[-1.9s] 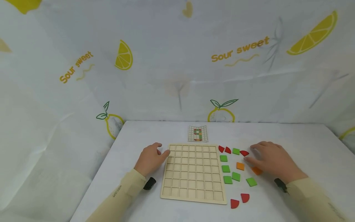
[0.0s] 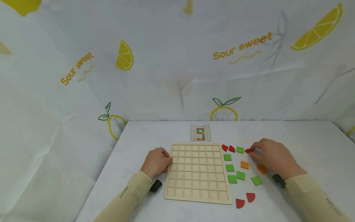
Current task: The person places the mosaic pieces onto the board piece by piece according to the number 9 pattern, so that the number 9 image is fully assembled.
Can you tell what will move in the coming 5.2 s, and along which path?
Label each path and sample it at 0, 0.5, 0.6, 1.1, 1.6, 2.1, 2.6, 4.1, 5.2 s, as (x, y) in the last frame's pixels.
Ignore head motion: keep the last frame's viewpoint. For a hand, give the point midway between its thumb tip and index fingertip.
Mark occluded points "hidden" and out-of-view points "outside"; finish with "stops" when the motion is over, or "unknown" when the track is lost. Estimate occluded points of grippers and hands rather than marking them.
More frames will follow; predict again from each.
red quarter-circle tile: (249, 150) (248, 149) (245, 148) (217, 144) (194, 149) (189, 151) stops
right hand: (257, 155) (255, 154) (251, 153) (223, 148) (199, 151) (195, 153) (194, 154) (194, 155) (212, 150)

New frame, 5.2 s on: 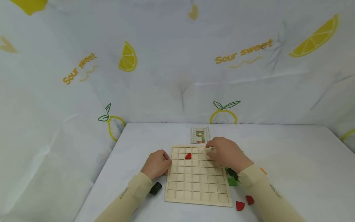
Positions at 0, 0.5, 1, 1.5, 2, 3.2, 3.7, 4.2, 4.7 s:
green square tile: (239, 153) (239, 153) (240, 153) (240, 152) (240, 152) (235, 150) (221, 148) (203, 152) (196, 155)
right hand: (212, 153) (246, 154) (248, 155) (247, 155) (248, 155) (242, 154) (227, 151) (210, 154) (203, 156)

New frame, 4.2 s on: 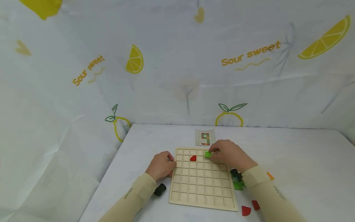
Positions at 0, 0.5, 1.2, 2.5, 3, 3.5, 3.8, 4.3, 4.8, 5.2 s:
green square tile: (208, 155) (201, 158) stops
right hand: (215, 156) (208, 159) (207, 160) (213, 155) (242, 155) stops

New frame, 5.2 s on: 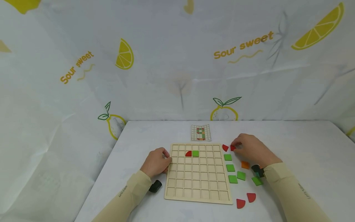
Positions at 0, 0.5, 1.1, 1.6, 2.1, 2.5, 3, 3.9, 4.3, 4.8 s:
red quarter-circle tile: (233, 147) (233, 147) (232, 146) (224, 148) (210, 150) (203, 153) stops
right hand: (238, 150) (239, 149) (237, 148) (228, 151) (215, 153) (208, 156) (207, 156) (207, 155) (208, 154) (231, 161)

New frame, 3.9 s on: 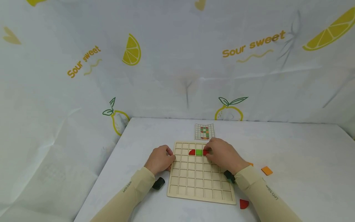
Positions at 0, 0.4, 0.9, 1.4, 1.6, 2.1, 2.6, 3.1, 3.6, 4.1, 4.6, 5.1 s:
green square tile: (234, 168) (234, 168) (234, 168) (234, 169) (234, 169) (235, 167) (223, 159) (198, 156) (191, 157) stops
right hand: (211, 154) (212, 154) (235, 162) (241, 172) (241, 171) (243, 170) (229, 163) (205, 160) (198, 160) stops

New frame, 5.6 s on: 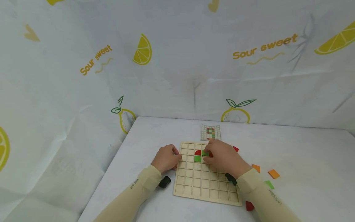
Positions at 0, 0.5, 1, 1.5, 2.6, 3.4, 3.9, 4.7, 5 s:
green square tile: (252, 180) (252, 180) (252, 180) (251, 177) (217, 159) (213, 159) stops
right hand: (209, 160) (247, 172) (259, 184) (258, 182) (223, 162) (220, 162) (220, 163) (219, 163) (222, 160)

